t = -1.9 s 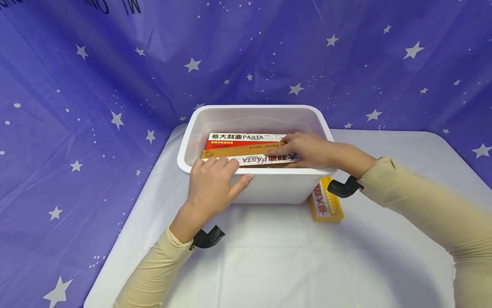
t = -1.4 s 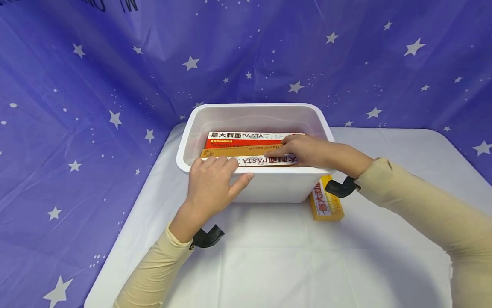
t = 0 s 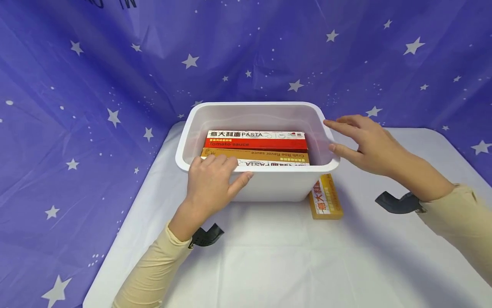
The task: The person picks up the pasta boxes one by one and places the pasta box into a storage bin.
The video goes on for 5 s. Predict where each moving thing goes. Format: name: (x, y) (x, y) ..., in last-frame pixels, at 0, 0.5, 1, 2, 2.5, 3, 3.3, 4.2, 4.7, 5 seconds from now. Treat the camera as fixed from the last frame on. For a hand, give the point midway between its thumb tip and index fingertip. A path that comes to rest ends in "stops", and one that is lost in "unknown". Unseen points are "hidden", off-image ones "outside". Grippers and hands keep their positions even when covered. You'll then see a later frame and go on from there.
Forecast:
yellow and white pasta box: (323, 190) (323, 190) (323, 190) (324, 187) (334, 181) (337, 178) (337, 178) (339, 177) (345, 161) (353, 148)
right hand: (327, 138) (348, 158) (335, 181) (320, 198) (338, 193) (341, 187) (341, 189) (337, 185) (350, 177) (364, 165)

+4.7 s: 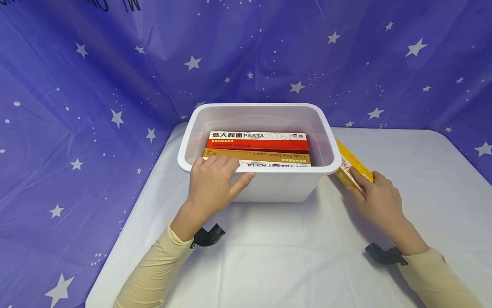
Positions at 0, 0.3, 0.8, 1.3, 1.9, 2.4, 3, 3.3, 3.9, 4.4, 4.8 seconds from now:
yellow and white pasta box: (347, 162) (354, 149) (359, 116) (344, 102) (296, 107) (265, 121) (253, 135) (254, 138) stops
right hand: (352, 179) (365, 166) (384, 136) (371, 118) (327, 116) (298, 127) (277, 138) (277, 141) stops

